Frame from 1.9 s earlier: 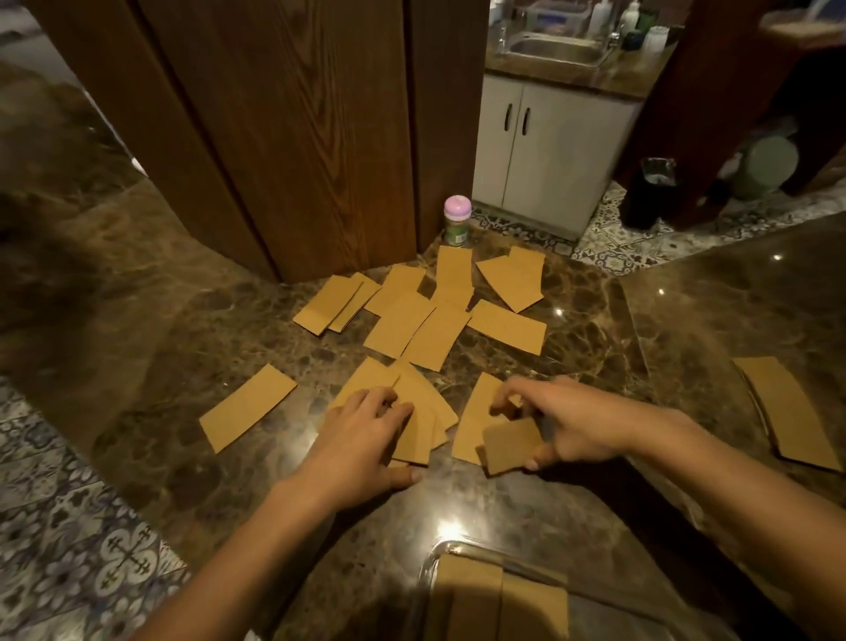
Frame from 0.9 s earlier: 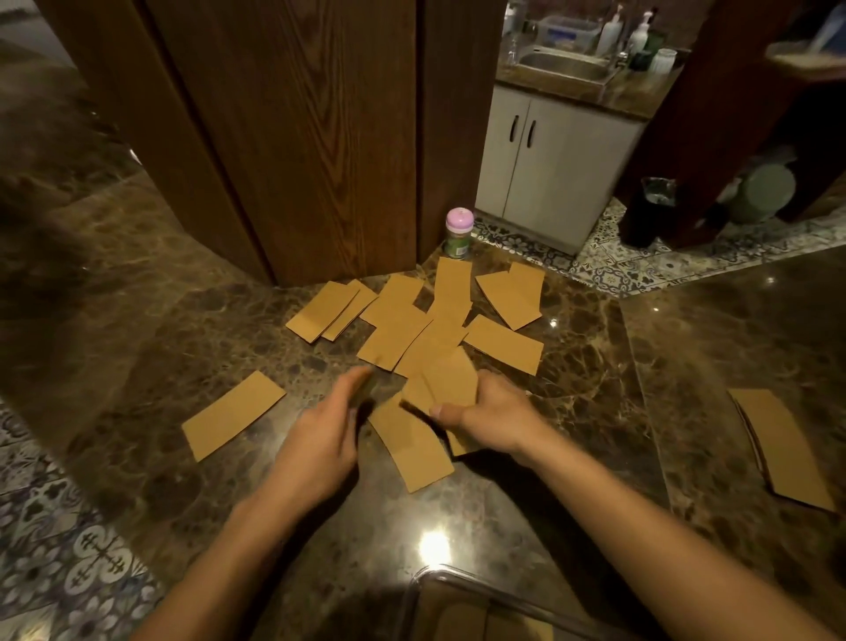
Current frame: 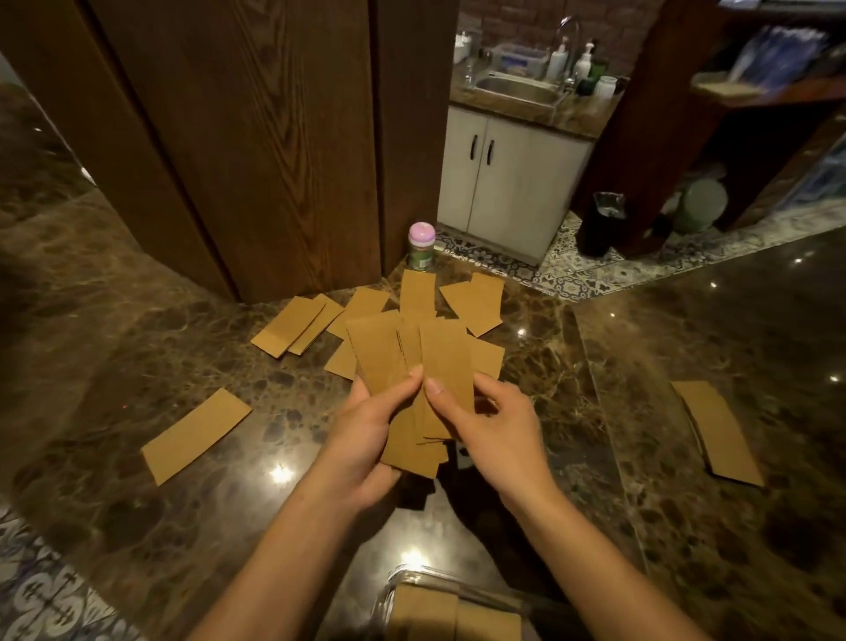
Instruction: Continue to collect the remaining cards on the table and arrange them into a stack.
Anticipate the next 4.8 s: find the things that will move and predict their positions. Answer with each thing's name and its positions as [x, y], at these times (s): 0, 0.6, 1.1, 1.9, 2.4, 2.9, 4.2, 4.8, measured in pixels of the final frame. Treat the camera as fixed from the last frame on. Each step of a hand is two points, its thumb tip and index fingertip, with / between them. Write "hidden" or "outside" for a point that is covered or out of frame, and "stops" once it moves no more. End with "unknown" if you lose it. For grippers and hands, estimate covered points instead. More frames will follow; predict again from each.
stack of brown cardboard cards: [412, 386] [475, 408] [476, 409] [497, 416] [530, 421] [529, 418] [519, 414] [526, 427]
left hand: [423, 374]/[421, 348] [494, 414]/[471, 370] [507, 416]/[481, 374] [516, 442]/[506, 390] [533, 448]/[518, 392] [538, 433]/[517, 378] [509, 416]/[480, 370] [533, 426]/[521, 385]
right hand: [430, 374]/[432, 366] [531, 401]/[536, 407] [533, 405]/[537, 374] [550, 423]/[564, 410] [581, 390]/[570, 365] [593, 391]/[575, 367] [591, 410]/[575, 391] [573, 411]/[551, 388]

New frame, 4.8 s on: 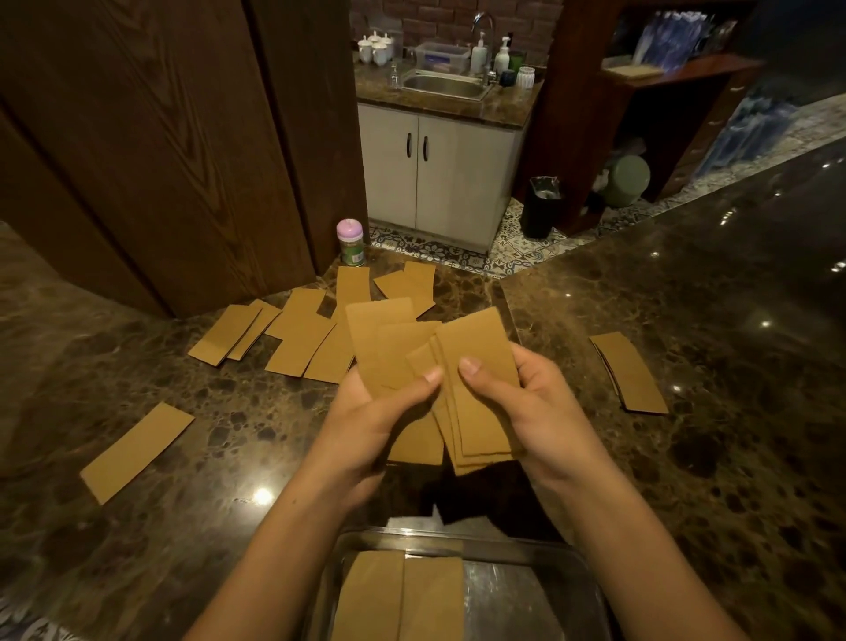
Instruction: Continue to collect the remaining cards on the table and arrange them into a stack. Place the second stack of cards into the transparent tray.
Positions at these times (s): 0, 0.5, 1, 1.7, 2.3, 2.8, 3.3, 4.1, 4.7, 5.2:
stack of brown cardboard cards: [434, 383] [439, 381] [453, 377] [442, 384] [453, 377] [441, 390] [427, 515] [446, 627] outside outside
left hand: [435, 379]/[428, 348] [438, 388]/[418, 346] [426, 372]/[417, 340] [396, 351]/[378, 320] [405, 345]/[423, 329] [415, 342]/[457, 335] [420, 418]/[442, 385] [441, 487]/[450, 424] [396, 566]/[419, 477] outside
right hand: [469, 362]/[454, 346] [484, 353]/[468, 336] [510, 339]/[493, 321] [487, 386]/[468, 386] [491, 342]/[475, 330] [429, 357]/[457, 302] [418, 575]/[432, 458] outside/[439, 498] outside/[485, 577] outside/[480, 602]

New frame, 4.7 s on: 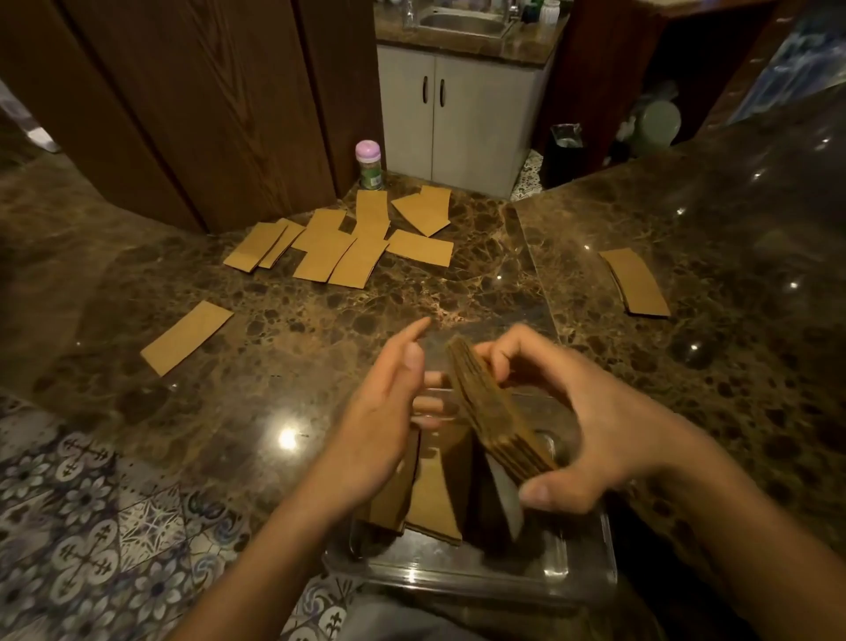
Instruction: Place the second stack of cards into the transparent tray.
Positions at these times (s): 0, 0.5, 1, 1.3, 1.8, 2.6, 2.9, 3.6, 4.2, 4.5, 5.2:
stack of brown cardboard cards: [496, 416] [491, 482] [501, 446] stops
stack of brown cardboard cards: hidden hidden hidden hidden [328, 246] [341, 267] [376, 295] [406, 272] [438, 248] [450, 269] [459, 291]
left hand: [416, 344]/[435, 313] [410, 570]/[425, 487] [364, 559]/[381, 534] [307, 324]/[290, 283] [334, 255]/[286, 224] [381, 283]/[349, 253] [388, 328]/[369, 280] [381, 256]/[403, 240] [427, 239]/[428, 209] [449, 260]/[444, 225] [467, 287]/[458, 244]
right hand: [510, 480]/[490, 381] [507, 563]/[487, 449] [471, 485]/[451, 454] [437, 365]/[459, 361] [402, 237]/[435, 213] [399, 245]/[397, 229] [427, 297]/[436, 260] [410, 260]/[425, 245] [478, 220]/[474, 239] [482, 253]/[507, 178] [465, 330]/[468, 298]

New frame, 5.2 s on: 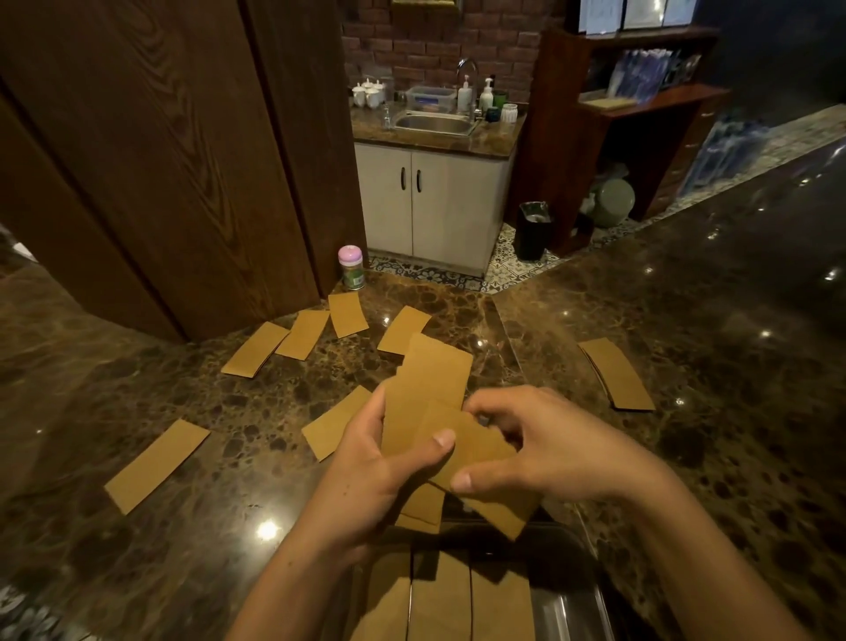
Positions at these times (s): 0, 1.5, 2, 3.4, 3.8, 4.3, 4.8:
stack of brown cardboard cards: [443, 434] [457, 396] [451, 402] [443, 422] [448, 392] [478, 385] [475, 395]
left hand: [451, 432]/[439, 383] [431, 402]/[420, 354] [413, 393]/[405, 353] [422, 401]/[430, 371] [410, 380]/[415, 343] [414, 414]/[398, 377] [425, 395]/[446, 383]
right hand: [451, 478]/[452, 436] [509, 378]/[495, 343] [488, 399]/[483, 366] [470, 422]/[455, 401] [472, 390]/[462, 358] [492, 365]/[495, 331] [475, 385]/[478, 339]

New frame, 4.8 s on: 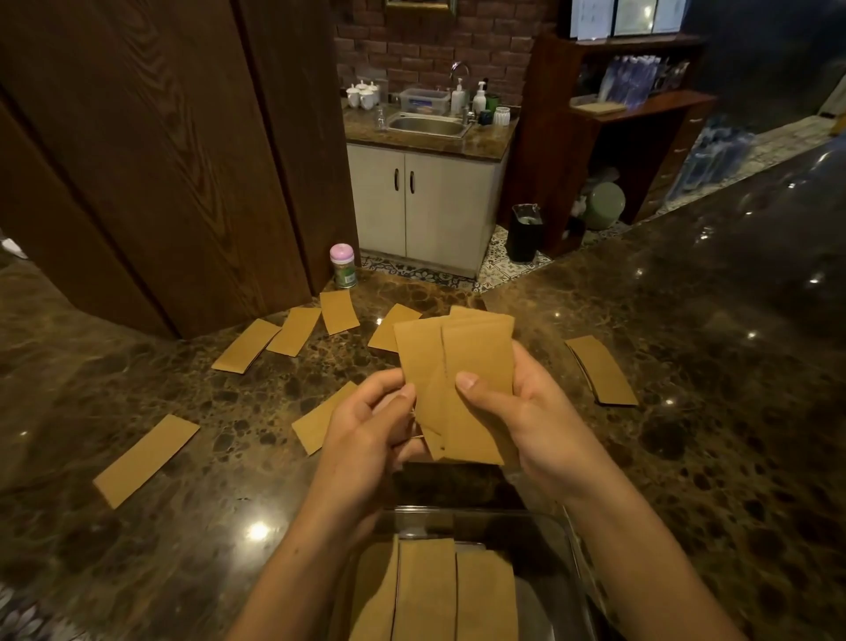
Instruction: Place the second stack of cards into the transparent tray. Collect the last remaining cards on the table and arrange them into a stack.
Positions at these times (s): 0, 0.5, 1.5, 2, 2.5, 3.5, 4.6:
stack of brown cardboard cards: [460, 386] [465, 387] [452, 407] [413, 506] [439, 626] [371, 587] [376, 545]
brown cardboard card: [145, 460] [145, 460] [145, 460] [145, 460] [145, 460] [145, 460] [235, 422]
left hand: [411, 385]/[432, 374] [404, 377]/[427, 363] [420, 373]/[424, 356] [423, 431]/[439, 426] outside/[411, 553] [326, 610]/[311, 523] [259, 441]/[216, 427]
right hand: [459, 376]/[463, 332] [485, 372]/[478, 338] [456, 385]/[447, 350] [414, 607]/[419, 471] outside/[416, 621] outside/[349, 550] [400, 358]/[386, 322]

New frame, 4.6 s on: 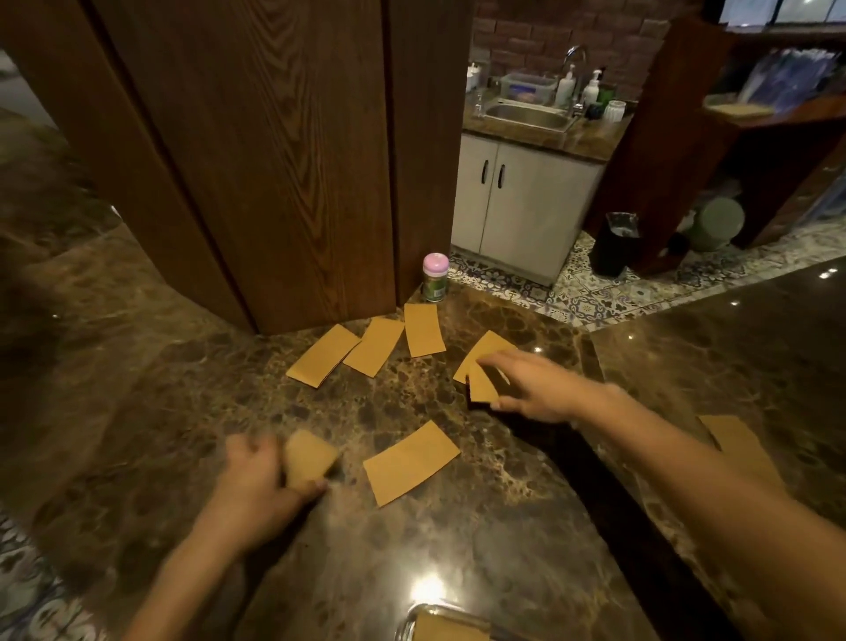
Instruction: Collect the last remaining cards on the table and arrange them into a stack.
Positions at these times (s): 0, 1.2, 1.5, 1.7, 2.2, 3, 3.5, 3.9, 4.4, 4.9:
stack of brown cardboard cards: [484, 373] [423, 339] [443, 352] [460, 364] [489, 394] [504, 379] [536, 438] [557, 484] [588, 557] [591, 493]
left hand: [328, 482]/[285, 451] [401, 353]/[361, 328] [401, 360]/[364, 327] [405, 369]/[368, 329] [422, 397]/[406, 351] [492, 335]/[530, 339] [528, 351]/[558, 374] unknown
right hand: [494, 407]/[480, 356] [408, 344]/[454, 327] [419, 346]/[448, 341] [439, 358]/[458, 352] [496, 393]/[485, 390] [515, 367]/[512, 328] outside/[533, 410] outside/[546, 491] outside/[567, 523] outside/[594, 475]

